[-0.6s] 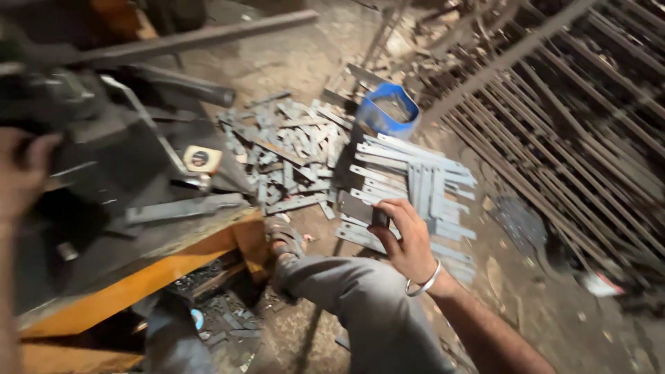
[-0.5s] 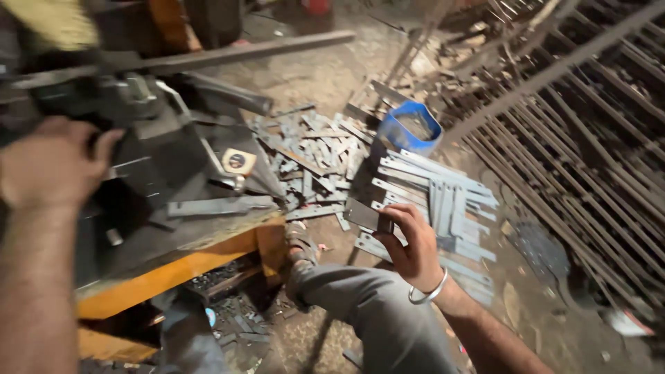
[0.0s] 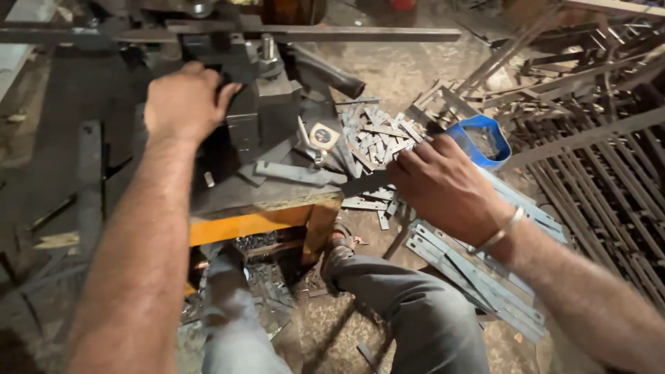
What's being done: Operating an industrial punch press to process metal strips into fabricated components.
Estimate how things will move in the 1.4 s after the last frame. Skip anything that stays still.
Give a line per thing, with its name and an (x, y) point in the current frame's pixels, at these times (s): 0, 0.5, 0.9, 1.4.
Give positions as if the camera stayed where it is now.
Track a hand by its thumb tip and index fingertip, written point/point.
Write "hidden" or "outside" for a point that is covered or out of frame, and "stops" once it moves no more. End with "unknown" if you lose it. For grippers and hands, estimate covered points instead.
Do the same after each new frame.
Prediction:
flat gray metal strip: (370, 183) (349, 130) (335, 94) (320, 54)
right hand: (404, 183)/(396, 169) (282, 204)/(294, 180) (323, 123)/(306, 139) (341, 69)/(341, 53)

